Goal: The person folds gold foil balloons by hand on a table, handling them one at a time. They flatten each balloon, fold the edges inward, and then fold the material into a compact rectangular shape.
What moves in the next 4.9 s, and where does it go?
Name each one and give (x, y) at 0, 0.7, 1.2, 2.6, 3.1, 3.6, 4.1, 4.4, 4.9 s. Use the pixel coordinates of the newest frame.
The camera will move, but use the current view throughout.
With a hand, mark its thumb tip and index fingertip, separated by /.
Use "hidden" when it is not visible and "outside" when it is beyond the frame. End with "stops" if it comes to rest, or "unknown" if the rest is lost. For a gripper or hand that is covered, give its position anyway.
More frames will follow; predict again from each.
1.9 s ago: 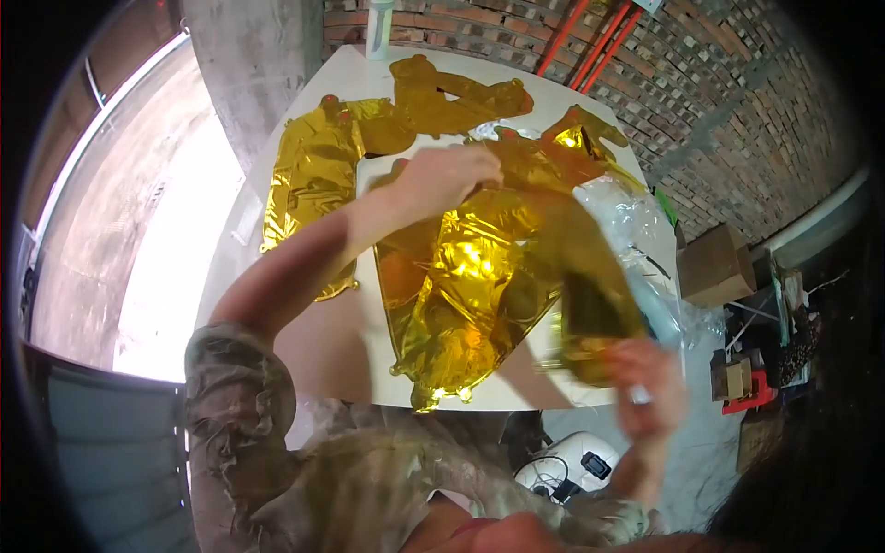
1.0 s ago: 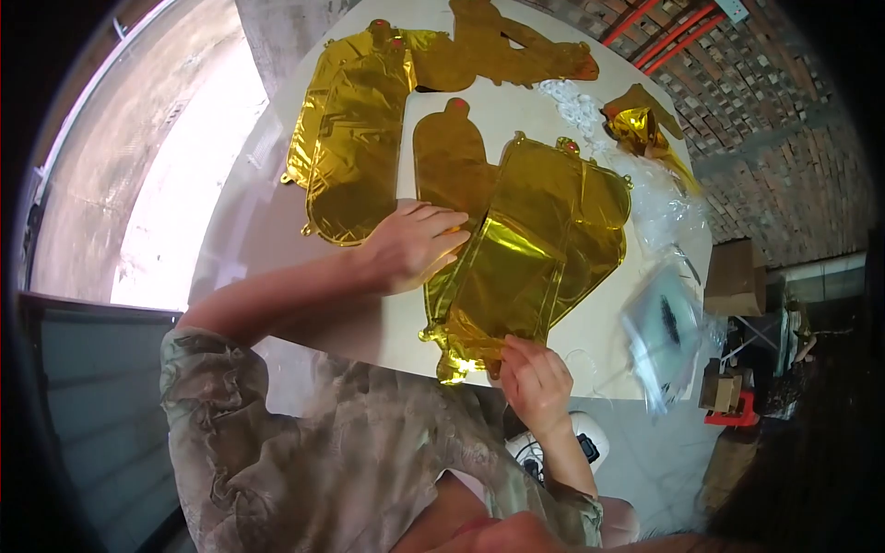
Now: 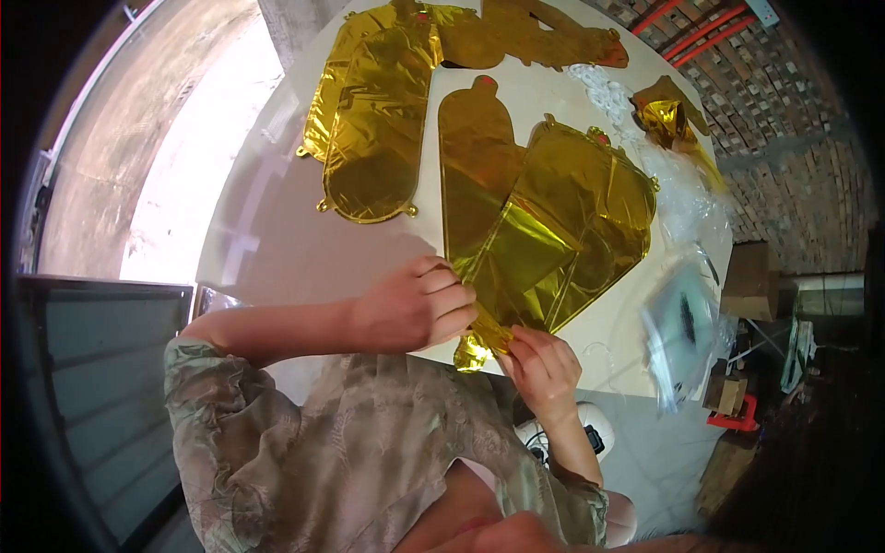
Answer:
gold foil balloon with rounded ends: (543, 235) (547, 233) (545, 231) (549, 236) (528, 251) (534, 214) (539, 230) stops
left hand: (451, 329)/(469, 310) (442, 330)/(466, 319) (447, 334)/(469, 315) (472, 280)/(490, 246) (464, 148)/(451, 117) (472, 160)/(469, 124) (426, 358)/(448, 335) (433, 364)/(457, 327) (427, 363)/(443, 331)
right hand: (505, 349)/(516, 341) (501, 354)/(507, 342) (498, 354)/(500, 344) (577, 187)/(586, 164) (523, 214)/(519, 187) (500, 291)/(489, 258) (507, 317)/(497, 292) stops

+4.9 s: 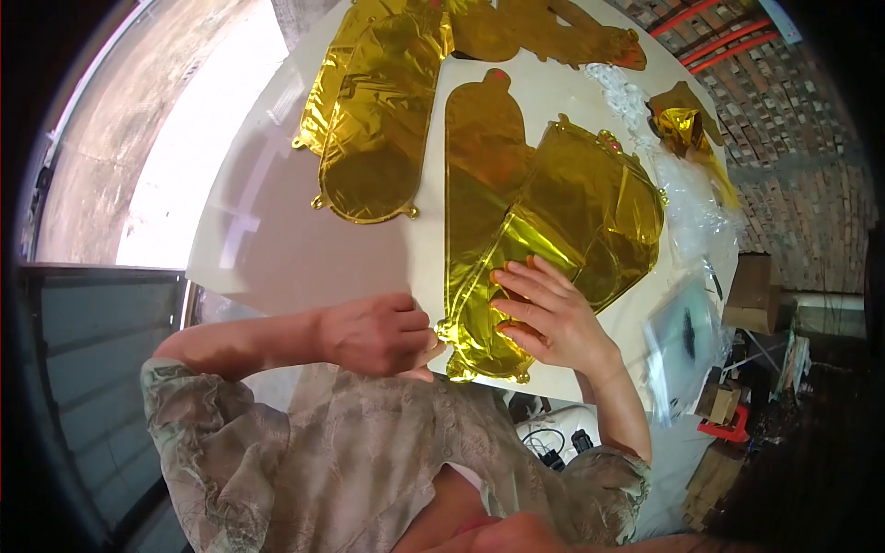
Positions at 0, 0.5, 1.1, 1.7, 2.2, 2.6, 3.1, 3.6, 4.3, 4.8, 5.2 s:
gold foil balloon with rounded ends: (545, 243) (546, 267) (565, 264) stops
V-shaped gold foil balloon: (477, 194) (477, 194) (486, 178) (486, 180) (521, 220) (531, 208) (549, 198) (531, 213) (564, 222) (570, 225) (555, 239)
left hand: (421, 374)/(440, 342) (461, 340)/(475, 309) (479, 120)/(463, 96) (519, 93)/(502, 80) (546, 168)/(555, 152) (510, 218)/(531, 185) (538, 241)/(552, 203) (492, 195)/(521, 167) (528, 232)/(551, 193) (552, 236)/(571, 196) (560, 232)/(579, 193)
right hand: (508, 332)/(499, 302) (542, 245)/(551, 210) (537, 222)/(544, 188) (538, 221)/(544, 185) (539, 222)/(544, 188) (537, 218)/(542, 186) (525, 286)/(532, 268) (474, 347)/(474, 319) (458, 348)/(461, 296) (461, 337)/(469, 289) (454, 347)/(468, 298)

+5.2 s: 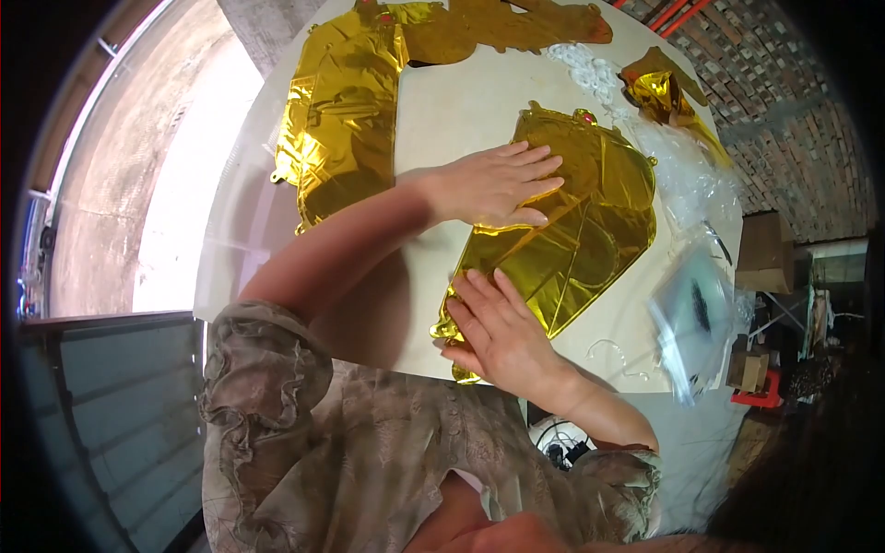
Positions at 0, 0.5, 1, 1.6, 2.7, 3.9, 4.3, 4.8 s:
gold foil balloon with rounded ends: (549, 252) (549, 252) (549, 252) (549, 252) (549, 252) (549, 252) (529, 277) (529, 281)
V-shaped gold foil balloon: (532, 228) (530, 224) (534, 219) (543, 215) (541, 220) (586, 219) (567, 217) (550, 229)
right hand: (448, 351)/(453, 301) (452, 368)/(458, 311) (445, 363)/(446, 313) (437, 359)/(442, 310) (551, 232)/(563, 212) (633, 177)/(634, 178) (620, 190)/(636, 165) (570, 227)/(595, 192)

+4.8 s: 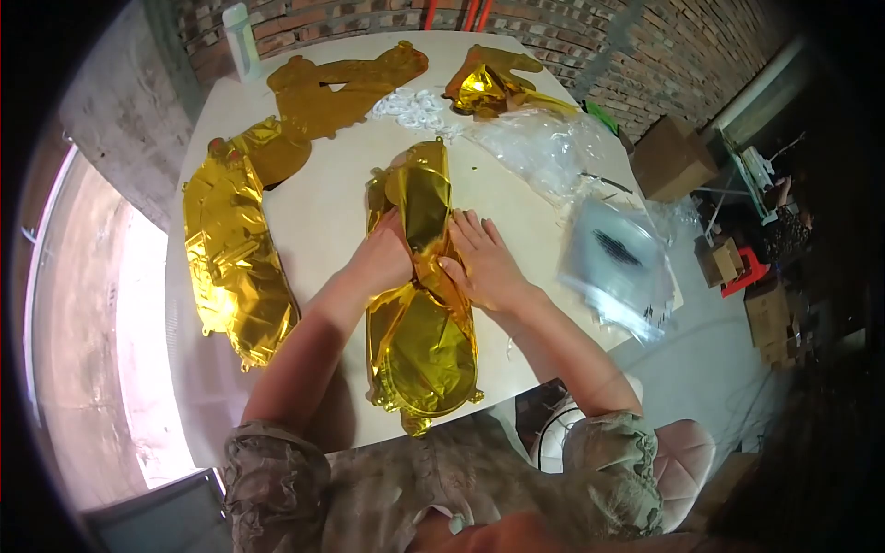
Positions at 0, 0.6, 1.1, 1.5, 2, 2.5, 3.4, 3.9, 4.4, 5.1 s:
gold foil balloon with rounded ends: (426, 324) (423, 319) (420, 325) (416, 321) (413, 323) (420, 329) (412, 341) (415, 345) (412, 348) (420, 357)
V-shaped gold foil balloon: (430, 270) (429, 253) (428, 260) (421, 249) (418, 256) (431, 266) (424, 279) (416, 281) (403, 285) (408, 271)
left hand: (432, 245)/(437, 209) (430, 242)/(437, 204) (411, 225)/(410, 180) (377, 208)/(366, 166) (377, 208)/(366, 168) (408, 232)/(408, 202) (418, 232)/(413, 204) (421, 232)/(414, 201) (388, 347)/(386, 300) (409, 346)/(406, 285)
right hand: (445, 258)/(453, 216) (440, 230)/(446, 197) (435, 232)/(444, 196) (439, 209)/(451, 175) (419, 224)/(421, 186) (441, 212)/(439, 181) (444, 393)/(436, 330) (457, 328)/(442, 291) (428, 318)/(409, 274) (423, 293)/(412, 248)

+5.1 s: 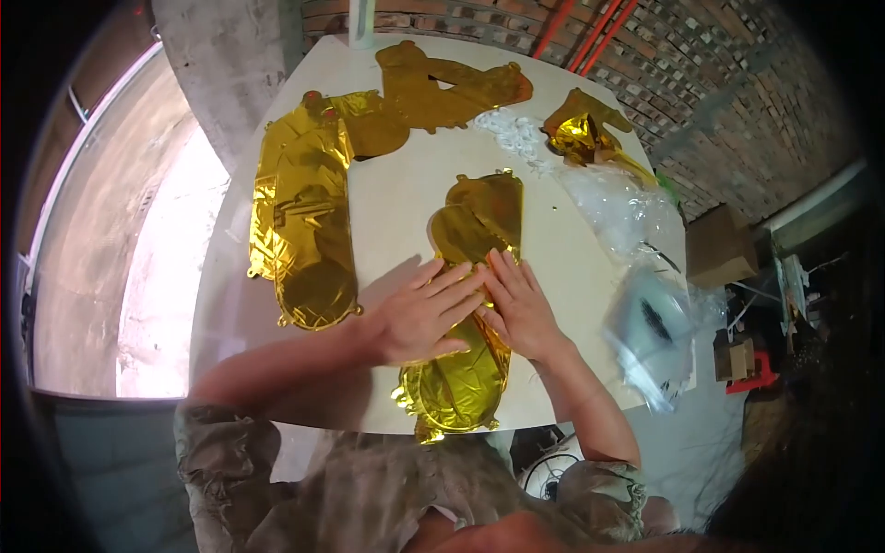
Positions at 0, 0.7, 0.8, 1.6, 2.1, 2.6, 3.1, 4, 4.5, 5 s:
gold foil balloon with rounded ends: (460, 366) (462, 358) (462, 358) (462, 358) (462, 358) (462, 358) (462, 358) (459, 342) stops
left hand: (459, 354)/(475, 297) (466, 327)/(475, 266) (467, 329)/(479, 271) (472, 330)/(480, 266) (467, 327)/(490, 275) (466, 325)/(487, 276) (468, 327)/(489, 278) (439, 267)/(437, 244) (444, 222)/(428, 218) (464, 222)/(454, 232)
right hand: (481, 308)/(485, 264) (499, 264)/(509, 224) (538, 267)/(533, 241) (578, 411)/(570, 410) (573, 416)/(570, 407) (564, 402)/(561, 398) (538, 429)/(544, 424) (485, 275)/(506, 231) stops

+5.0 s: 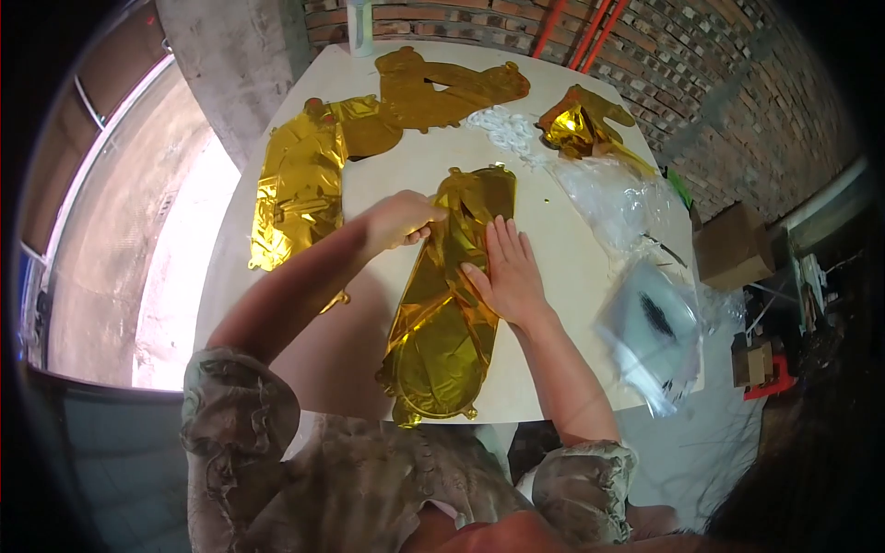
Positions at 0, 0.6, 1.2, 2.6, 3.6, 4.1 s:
left hand: (448, 215)/(439, 225) (462, 212)/(456, 223) (463, 199)/(473, 199) (486, 202)/(479, 201) (453, 244)/(459, 203) (464, 252)/(477, 221)

